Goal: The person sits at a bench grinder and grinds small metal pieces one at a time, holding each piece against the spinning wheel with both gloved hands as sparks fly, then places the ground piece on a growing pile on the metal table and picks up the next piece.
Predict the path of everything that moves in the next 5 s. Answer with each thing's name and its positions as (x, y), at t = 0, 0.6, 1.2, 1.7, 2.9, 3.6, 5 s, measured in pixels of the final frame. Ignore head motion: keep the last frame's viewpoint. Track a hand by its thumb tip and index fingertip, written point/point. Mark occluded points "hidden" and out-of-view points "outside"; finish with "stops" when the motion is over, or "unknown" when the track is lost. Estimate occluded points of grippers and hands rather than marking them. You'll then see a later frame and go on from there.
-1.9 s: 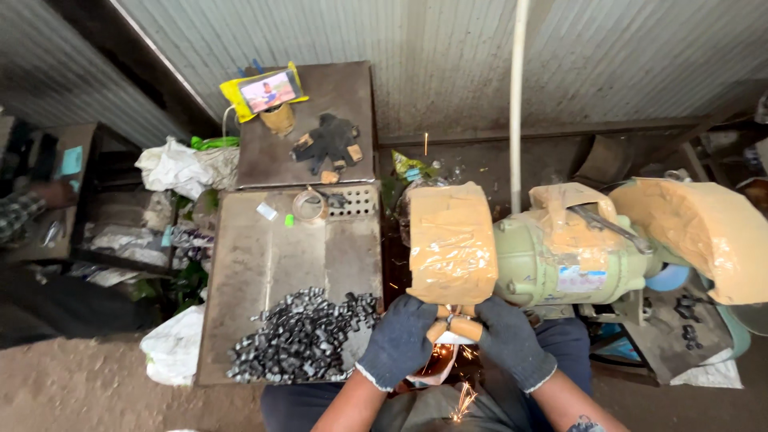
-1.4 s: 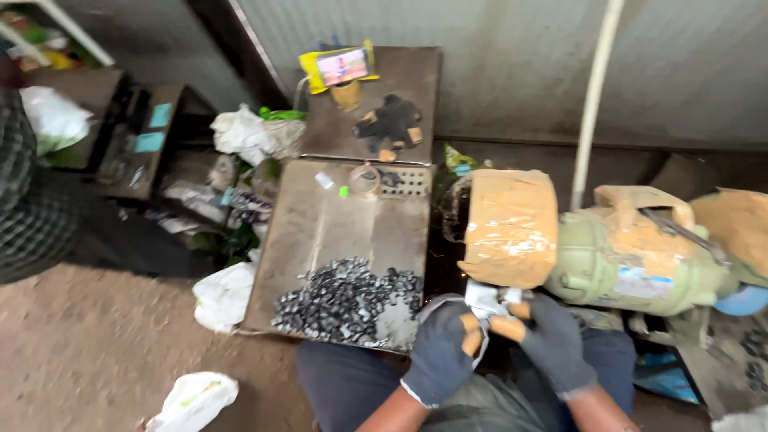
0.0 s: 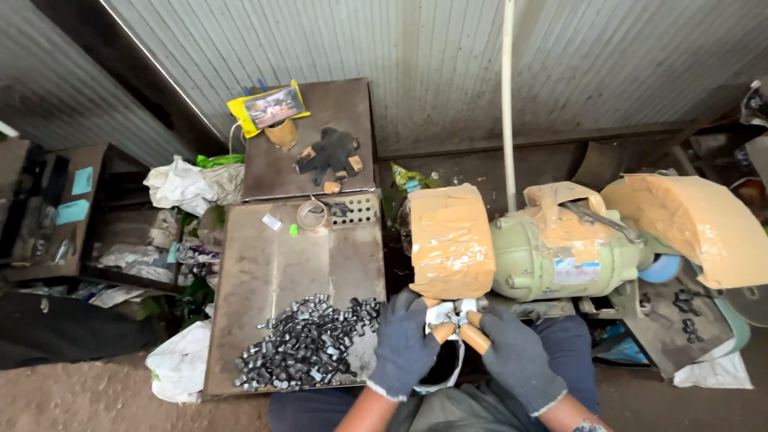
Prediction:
small metal piece: hidden hidden hidden (389, 396) (452, 334) hidden hidden
left hand: (447, 327)/(437, 300) (435, 318)/(434, 307) (390, 403)/(396, 389) (381, 399)/(386, 386) (436, 348)/(437, 333) (341, 383)/(341, 368) (443, 349)/(439, 337)
right hand: (471, 331)/(470, 314) (455, 316)/(467, 304) (455, 417)/(466, 397) (443, 424)/(444, 395) (454, 349)/(462, 327) (476, 418)/(488, 403) (460, 348)/(464, 329)

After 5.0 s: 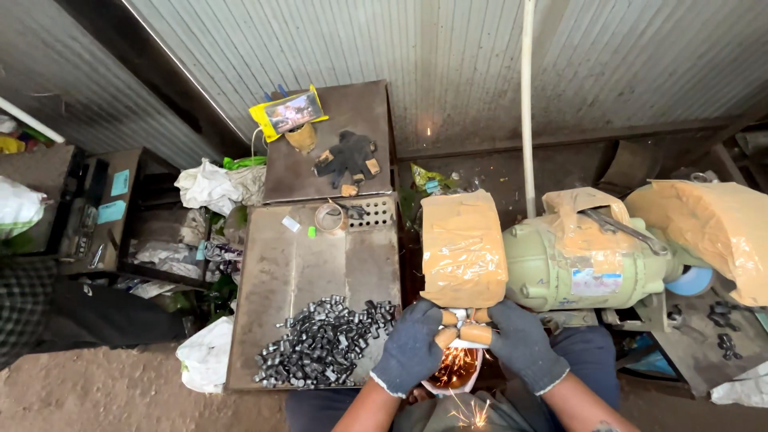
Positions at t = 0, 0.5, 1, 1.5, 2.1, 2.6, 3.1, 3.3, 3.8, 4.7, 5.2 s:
small metal piece: hidden hidden (421, 378) (468, 332) (460, 321) (446, 389) hidden hidden hidden hidden hidden
small metal piece: hidden hidden hidden hidden hidden hidden (370, 339) (445, 406) (463, 327) (442, 385) hidden
left hand: (451, 333)/(448, 321) (412, 384)/(408, 368) (418, 387)/(418, 364) (459, 339)/(451, 320) (442, 331)/(442, 320) (428, 394)/(428, 379) (375, 348)/(366, 324) (437, 393)/(440, 365) (456, 339)/(454, 323) (435, 396)/(431, 379) (359, 347)/(363, 329)
right hand: (468, 333)/(473, 315) (489, 402)/(498, 385) (452, 403)/(441, 390) (476, 346)/(480, 330) (466, 332)/(470, 314) (477, 385)/(486, 365) (464, 415)/(464, 375) (451, 427)/(436, 387) (468, 342)/(470, 320) (472, 384)/(479, 364) (473, 408)/(481, 391)

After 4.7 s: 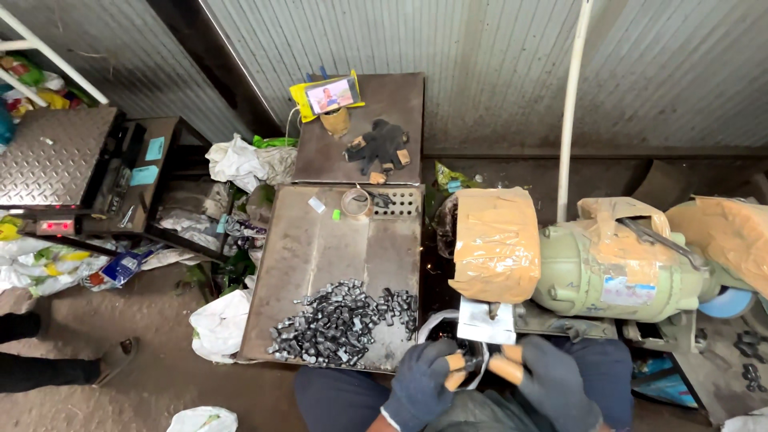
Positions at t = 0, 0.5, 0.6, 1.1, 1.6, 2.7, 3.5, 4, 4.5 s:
small metal piece: hidden (389, 316) (409, 330) (496, 320) (491, 308) hidden hidden hidden hidden
small metal piece: hidden hidden hidden hidden hidden hidden (496, 314) (491, 310) (477, 336)
left hand: (463, 372)/(461, 355) (385, 322)/(391, 305) (406, 334)/(409, 317) (488, 326)/(482, 302) (480, 316)/(478, 302) (391, 323)/(385, 300) (489, 322)/(482, 293) (476, 317)/(478, 304) (469, 353)/(463, 335)
right hand: (499, 367)/(507, 350) (497, 391)/(505, 377) (487, 388)/(489, 361) (504, 333)/(509, 319) (496, 319)/(495, 302) (509, 384)/(518, 365) (503, 328)/(506, 317) (498, 320)/(502, 310) (492, 340)/(499, 326)

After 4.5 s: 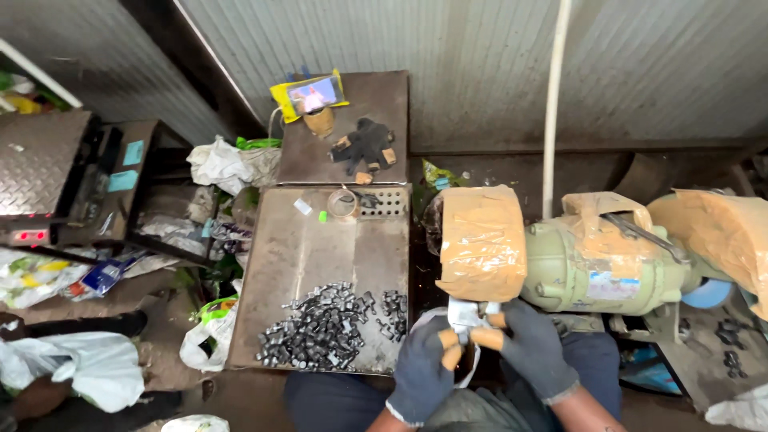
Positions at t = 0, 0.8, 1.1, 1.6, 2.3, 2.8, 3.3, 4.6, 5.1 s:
handful of small metal pieces: hidden (392, 318) (395, 321) (391, 319) (387, 334) (384, 366) (371, 359) (427, 375) hidden
small metal piece: hidden hidden hidden hidden hidden hidden hidden (480, 335) (479, 313)
left hand: (457, 352)/(451, 334) (382, 329)/(382, 312) (416, 339)/(397, 295) (412, 333)/(404, 306) (404, 337)/(396, 329) (403, 367)/(397, 349) (387, 347)/(379, 340) (434, 344)/(447, 342) (471, 318)/(464, 315)
right hand: (480, 339)/(487, 324) (478, 381)/(482, 364) (476, 384)/(479, 369) (491, 381)/(497, 365) (492, 412)/(496, 396) outside outside (485, 354)/(491, 330) (483, 327)/(487, 307)

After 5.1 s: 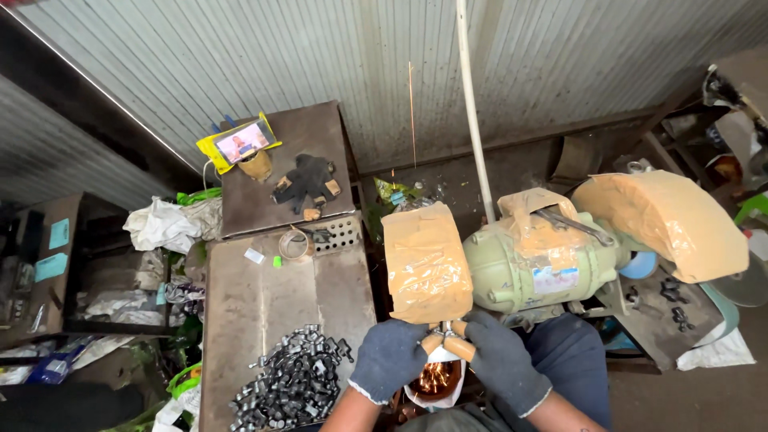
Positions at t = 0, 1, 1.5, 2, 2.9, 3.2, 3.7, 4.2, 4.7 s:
handful of small metal pieces: hidden hidden hidden outside hidden hidden hidden (408, 415) hidden
small metal piece: (444, 331) (438, 335) (457, 428) hidden hidden hidden hidden hidden hidden
small metal piece: hidden hidden hidden (444, 425) (442, 334) (437, 334) (443, 408) hidden hidden
left hand: (436, 339)/(430, 337) (416, 355)/(423, 339) outside/(444, 422) (419, 402)/(437, 382) (431, 345)/(429, 337) (425, 347)/(421, 335) (421, 399)/(426, 405) (363, 379)/(383, 372) (439, 346)/(431, 334)
right hand: (451, 344)/(451, 323) (446, 346)/(446, 323) outside/(458, 406) outside/(428, 397) (447, 344)/(446, 326) (442, 344)/(444, 324) (456, 418)/(452, 391) (436, 429)/(428, 389) (452, 353)/(453, 332)

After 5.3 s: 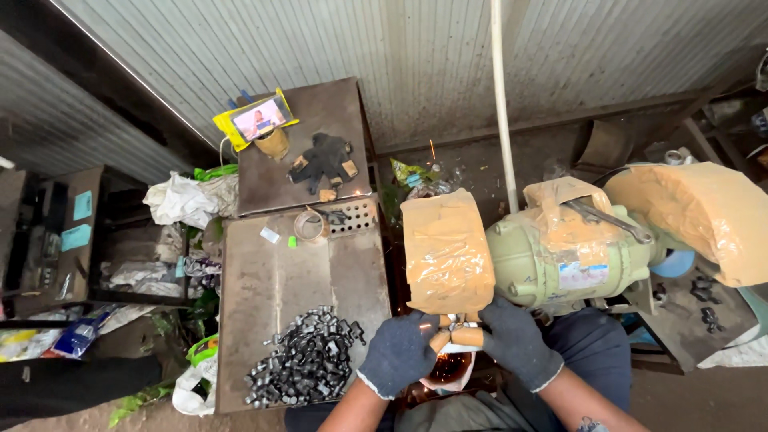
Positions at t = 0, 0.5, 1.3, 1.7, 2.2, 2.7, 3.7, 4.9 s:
small metal piece: (455, 325) (464, 396) hidden hidden hidden hidden hidden hidden
small metal piece: hidden hidden (450, 393) (467, 361) (464, 326) (459, 324) hidden hidden
left hand: (435, 342)/(439, 326) (450, 399)/(448, 387) (441, 410)/(436, 371) (459, 369)/(460, 354) (459, 340)/(445, 323) (447, 339)/(449, 323) (393, 384)/(414, 382) (450, 338)/(449, 324)
right hand: (459, 338)/(459, 312) (472, 407)/(470, 380) (461, 428)/(448, 384) (484, 379)/(468, 351) (477, 339)/(475, 321) (463, 335)/(463, 316) outside/(452, 399) (463, 341)/(458, 321)

